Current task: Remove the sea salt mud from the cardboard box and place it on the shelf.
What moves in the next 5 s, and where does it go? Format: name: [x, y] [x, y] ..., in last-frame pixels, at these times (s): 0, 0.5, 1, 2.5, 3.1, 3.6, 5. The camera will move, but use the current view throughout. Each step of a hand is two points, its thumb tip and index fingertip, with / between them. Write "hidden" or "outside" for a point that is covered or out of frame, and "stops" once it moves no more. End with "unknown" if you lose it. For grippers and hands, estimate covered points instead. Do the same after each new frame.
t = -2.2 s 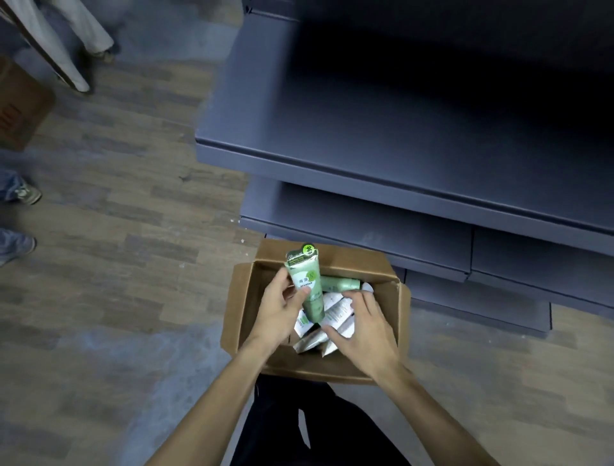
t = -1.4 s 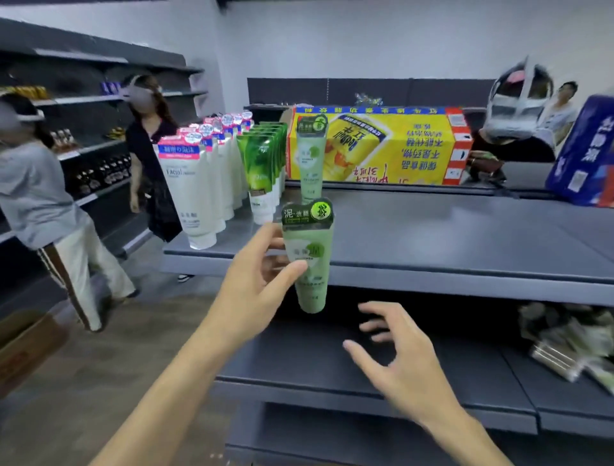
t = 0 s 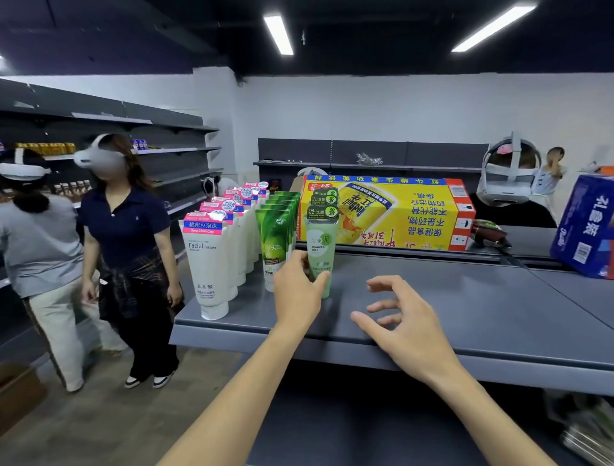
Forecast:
left hand: [327, 272]/[318, 259] [324, 263]/[314, 253] [325, 260]/[315, 250] [332, 293]/[325, 272] outside/[328, 465] outside outside
right hand: [355, 315]/[367, 287] [354, 288]/[365, 264] [352, 288]/[363, 265] [357, 305]/[368, 273] outside/[376, 464] outside outside

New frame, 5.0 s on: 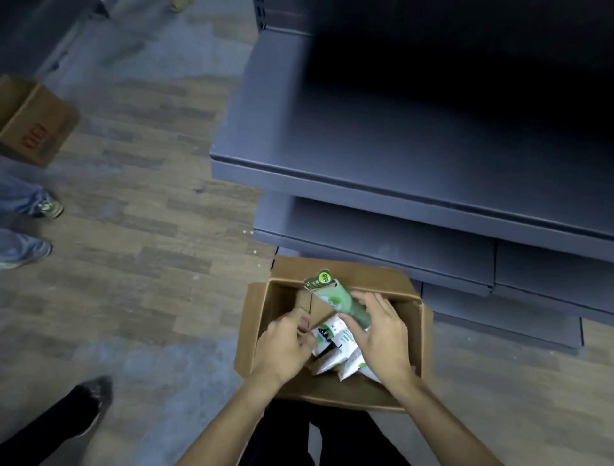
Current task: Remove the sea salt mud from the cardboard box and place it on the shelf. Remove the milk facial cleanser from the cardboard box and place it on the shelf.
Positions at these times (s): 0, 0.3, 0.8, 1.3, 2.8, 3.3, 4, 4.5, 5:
light green sea salt mud tube: [338, 298] [351, 277] [409, 202] hidden outside outside outside stops
left hand: [311, 335]/[312, 324] [316, 298]/[318, 284] [344, 227]/[349, 206] unknown
right hand: [341, 316]/[349, 298] [347, 303]/[363, 279] [392, 244]/[429, 208] unknown

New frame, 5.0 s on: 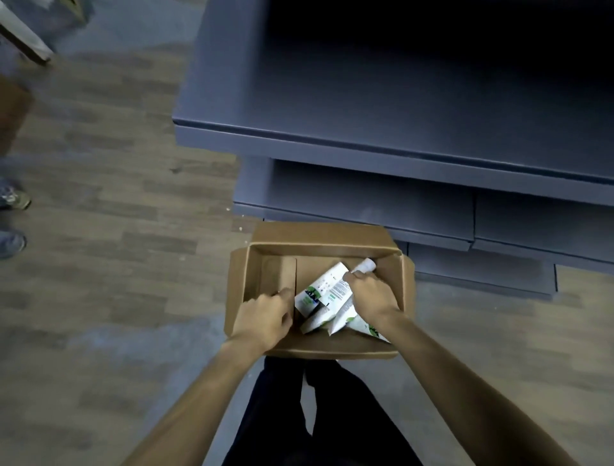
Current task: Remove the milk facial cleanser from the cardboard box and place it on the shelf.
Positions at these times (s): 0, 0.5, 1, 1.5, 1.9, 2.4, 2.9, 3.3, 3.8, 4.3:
white milk facial cleanser tube: [338, 292] [338, 292] [333, 280] [332, 284] [328, 257] [374, 171] hidden hidden hidden hidden
left hand: [288, 311]/[286, 303] [300, 305]/[296, 295] [310, 294]/[300, 272] [309, 296]/[301, 277] [295, 274]/[291, 257] [306, 213]/[305, 180] unknown
right hand: [365, 293]/[350, 279] [351, 296]/[336, 277] [339, 280]/[337, 264] [350, 284]/[337, 273] [337, 268]/[339, 256] [374, 193]/[383, 165] unknown

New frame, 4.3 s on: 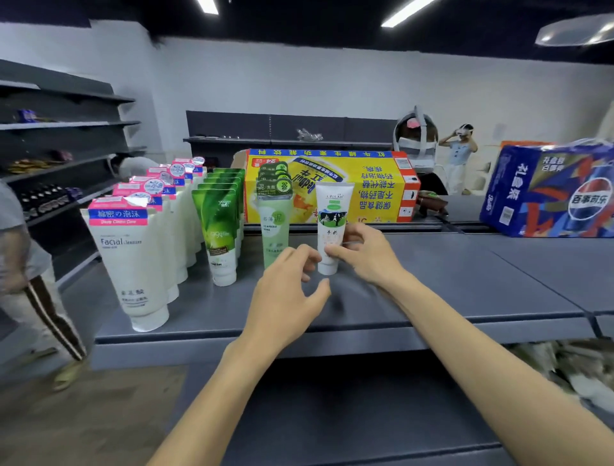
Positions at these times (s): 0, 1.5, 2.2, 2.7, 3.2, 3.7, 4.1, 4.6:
white milk facial cleanser tube: [331, 226] [317, 200] [318, 206] stops
left hand: [327, 281]/[323, 264] [345, 269]/[341, 256] [333, 283]/[326, 268] [323, 453]/[319, 424] outside outside outside outside
right hand: [326, 250]/[333, 236] [309, 223]/[324, 208] [318, 237]/[331, 222] [345, 408]/[351, 386] outside outside outside outside

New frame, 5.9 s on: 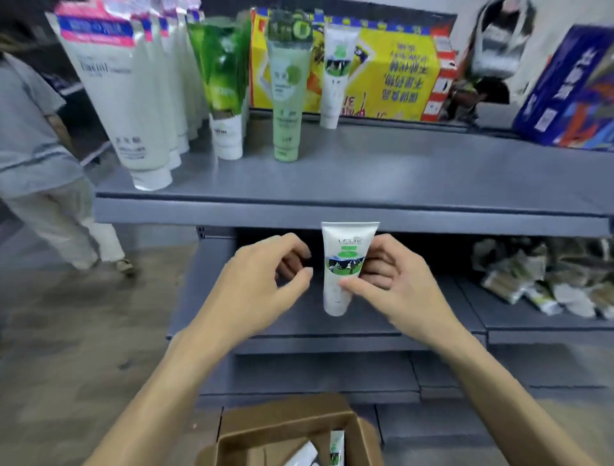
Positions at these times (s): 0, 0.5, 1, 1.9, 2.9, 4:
white milk facial cleanser tube: [343, 266] [379, 120] [350, 90] [340, 87] [338, 92] [337, 92]
left hand: [310, 270]/[310, 262] [349, 165]/[347, 157] [357, 148]/[358, 138] [348, 158]/[350, 152] stops
right hand: [341, 279]/[352, 250] [372, 139]/[383, 116] [343, 105]/[355, 88] [336, 94]/[346, 81] [335, 96]/[346, 83] [333, 104]/[352, 88]

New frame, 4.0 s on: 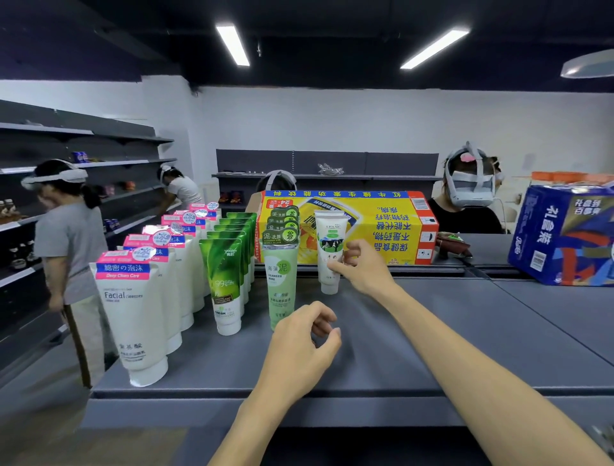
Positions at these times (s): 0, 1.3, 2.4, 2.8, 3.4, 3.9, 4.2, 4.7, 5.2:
white milk facial cleanser tube: hidden hidden outside outside outside [313, 444] [362, 281] [352, 283] [337, 266]
left hand: [338, 331]/[339, 326] outside outside outside outside outside/[301, 456] [341, 326]/[328, 308] [346, 318]/[333, 308] [332, 311]/[329, 301]
right hand: [327, 264]/[344, 248] outside outside outside outside outside/[325, 453] [355, 329]/[372, 298] [343, 307]/[358, 292] [328, 285]/[344, 275]

